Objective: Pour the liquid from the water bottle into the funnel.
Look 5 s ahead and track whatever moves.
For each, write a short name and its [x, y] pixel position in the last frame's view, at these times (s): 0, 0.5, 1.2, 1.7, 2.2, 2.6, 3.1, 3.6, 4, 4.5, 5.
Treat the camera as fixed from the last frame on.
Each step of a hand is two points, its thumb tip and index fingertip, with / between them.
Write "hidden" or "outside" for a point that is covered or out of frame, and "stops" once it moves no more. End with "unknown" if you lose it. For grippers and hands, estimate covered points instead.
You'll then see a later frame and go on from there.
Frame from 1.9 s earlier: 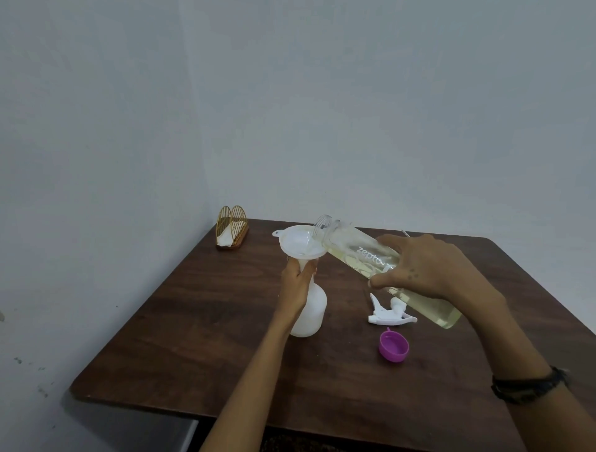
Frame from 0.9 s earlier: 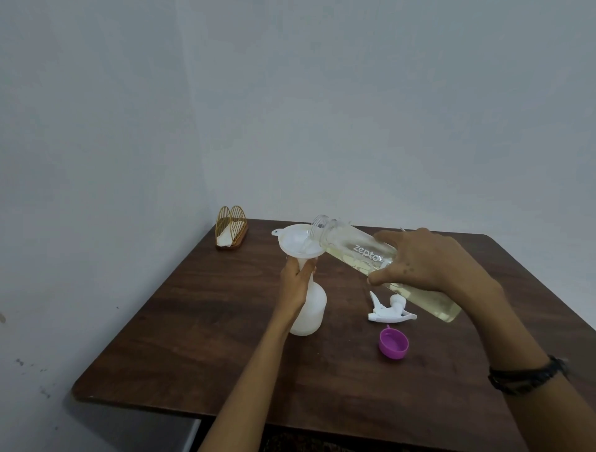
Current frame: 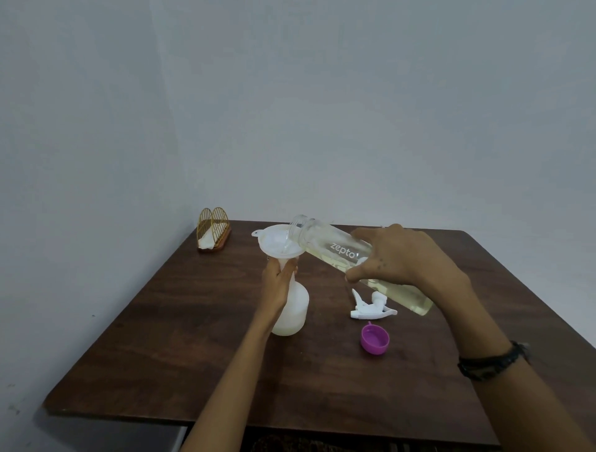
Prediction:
right hand: [342, 267]/[346, 238] [342, 266]/[347, 239] [345, 267]/[352, 243] [342, 269]/[351, 243] [343, 268]/[351, 242] [341, 267]/[351, 239] [342, 266]/[350, 239] [340, 269]/[356, 246] [342, 268]/[355, 245] [341, 270]/[359, 249] [342, 273]/[356, 252]

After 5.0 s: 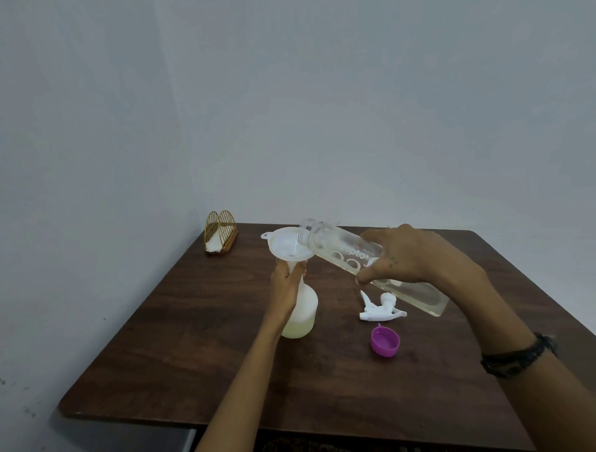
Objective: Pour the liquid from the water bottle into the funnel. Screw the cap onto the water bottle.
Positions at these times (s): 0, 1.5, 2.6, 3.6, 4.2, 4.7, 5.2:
clear water bottle: [372, 267] [356, 301] [357, 302] [356, 301] [357, 302] [356, 303] [350, 304]
purple bottle cap: [385, 341] [385, 341] [385, 341] [410, 289] [369, 245] [369, 255] [362, 256]
left hand: [302, 256]/[303, 253] [303, 262]/[303, 259] [351, 345]/[325, 319] [376, 341]/[351, 321] [377, 342]/[353, 321] [375, 340]/[352, 318] [368, 335]/[351, 321]
right hand: [352, 274]/[365, 253] [334, 314]/[359, 292] [350, 355]/[376, 300] [403, 288]/[403, 264] [356, 251]/[387, 249] [359, 256]/[371, 244] [352, 263]/[369, 238]

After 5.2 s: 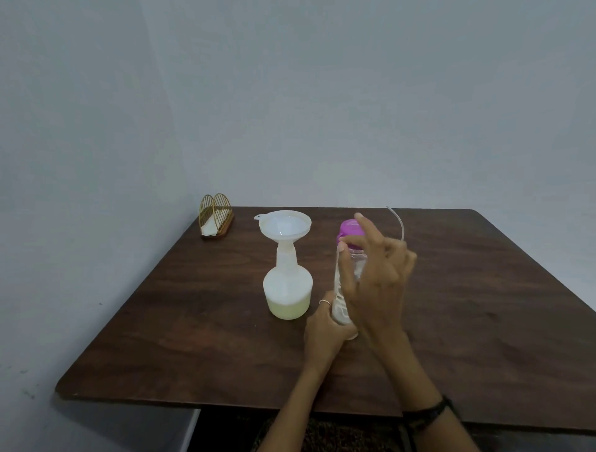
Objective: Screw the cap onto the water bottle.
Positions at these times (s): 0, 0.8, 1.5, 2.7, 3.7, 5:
clear water bottle: [345, 283] [352, 284] [349, 285] [351, 285] [227, 306] [236, 201]
purple bottle cap: [351, 232] [355, 235] [350, 238] [356, 239] [218, 258] [232, 169]
left hand: [362, 314]/[346, 301] [369, 321]/[347, 299] [368, 322]/[347, 300] [369, 325]/[346, 298] [245, 344]/[237, 318] [237, 232]/[235, 221]
right hand: [343, 241]/[360, 214] [348, 249]/[361, 219] [362, 231]/[381, 225] [340, 264]/[372, 228] [229, 335]/[238, 295] [240, 230]/[254, 219]

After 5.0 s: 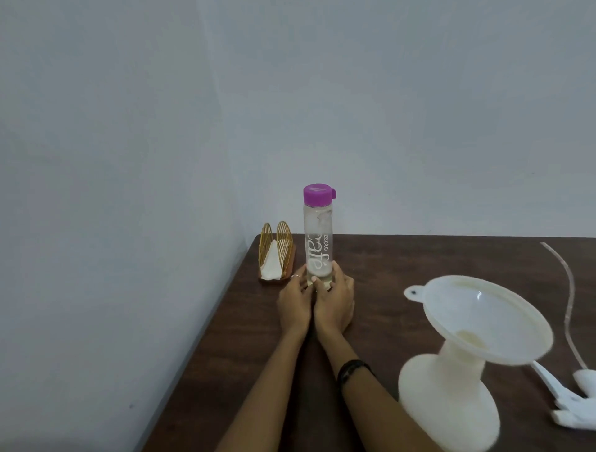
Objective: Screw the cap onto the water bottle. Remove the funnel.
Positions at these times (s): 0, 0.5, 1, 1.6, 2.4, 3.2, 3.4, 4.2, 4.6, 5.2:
clear water bottle: [319, 240] [321, 226] stops
purple bottle cap: [319, 195] [321, 182] stops
white plastic funnel: [482, 322] [482, 322] [482, 322] [482, 322] [482, 322] [483, 311] [489, 309] [493, 255] [426, 249] [372, 249]
left hand: [313, 280]/[308, 263] [312, 261]/[308, 248] [315, 264]/[306, 252] [308, 333]/[314, 322] [449, 396]/[407, 341] [462, 339]/[418, 287] [475, 339]/[425, 285] [457, 264]/[430, 231] [396, 252]/[383, 240] [375, 274]/[354, 259]
right hand: [317, 277]/[333, 260] [326, 265]/[327, 264] [325, 270]/[331, 262] [323, 340]/[310, 324] [532, 410]/[544, 374] [528, 348]/[520, 320] [540, 342]/[522, 315] [567, 226]/[486, 245] [453, 230]/[427, 245] [368, 259]/[382, 239]

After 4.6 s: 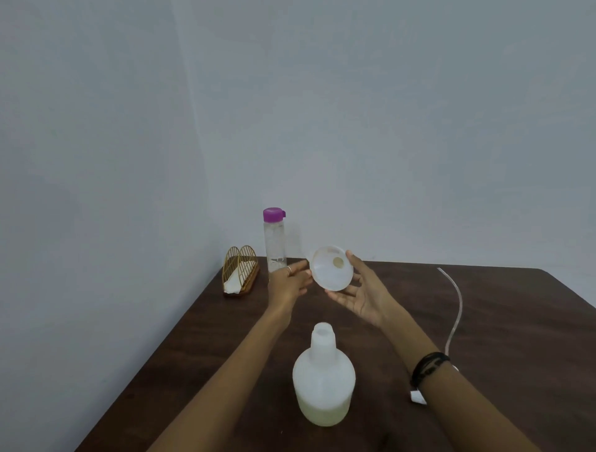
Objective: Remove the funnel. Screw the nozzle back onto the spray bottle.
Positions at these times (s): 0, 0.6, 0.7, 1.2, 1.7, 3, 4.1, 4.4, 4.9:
white plastic funnel: [332, 268] [316, 270] [315, 271] stops
white spray nozzle with tube: [419, 396] [419, 396] [419, 396] [419, 396] [419, 396] [429, 394] [456, 262] [415, 199] [414, 180]
left hand: [310, 270]/[306, 261] [316, 291]/[303, 278] [316, 289]/[303, 280] [314, 288]/[303, 273] [311, 324]/[310, 313] [410, 409]/[401, 382] [344, 346]/[320, 319] [340, 349]/[322, 328] [340, 350]/[314, 322]
right hand: [344, 254]/[336, 266] [311, 278]/[327, 262] [311, 280]/[324, 261] [314, 282]/[327, 259] [320, 320]/[322, 305] [424, 410]/[417, 383] [451, 287]/[456, 265] [410, 205]/[414, 201] [410, 176]/[413, 187]

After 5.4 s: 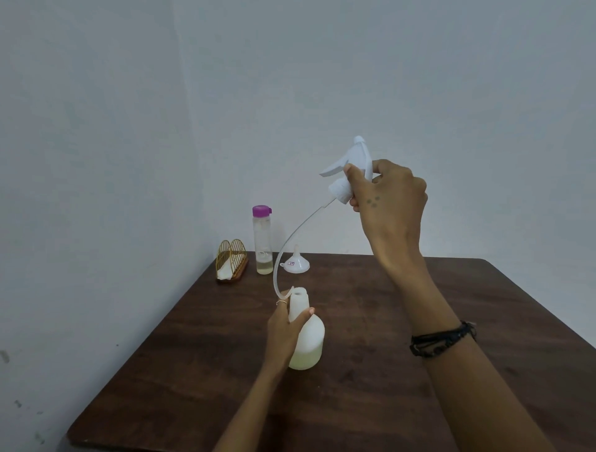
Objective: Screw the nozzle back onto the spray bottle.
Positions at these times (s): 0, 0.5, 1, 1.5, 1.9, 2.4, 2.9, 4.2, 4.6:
white spray nozzle with tube: [354, 168] [369, 170] [371, 170] [335, 174] [318, 204] [338, 182] [355, 155] [325, 150] [316, 148]
right hand: [353, 160]/[357, 178] [376, 162]/[376, 187] [377, 163]/[380, 182] [338, 181]/[341, 178] [305, 212]/[325, 200] [332, 188]/[342, 186] [350, 150]/[359, 159] [318, 157]/[339, 143] [312, 160]/[329, 144]

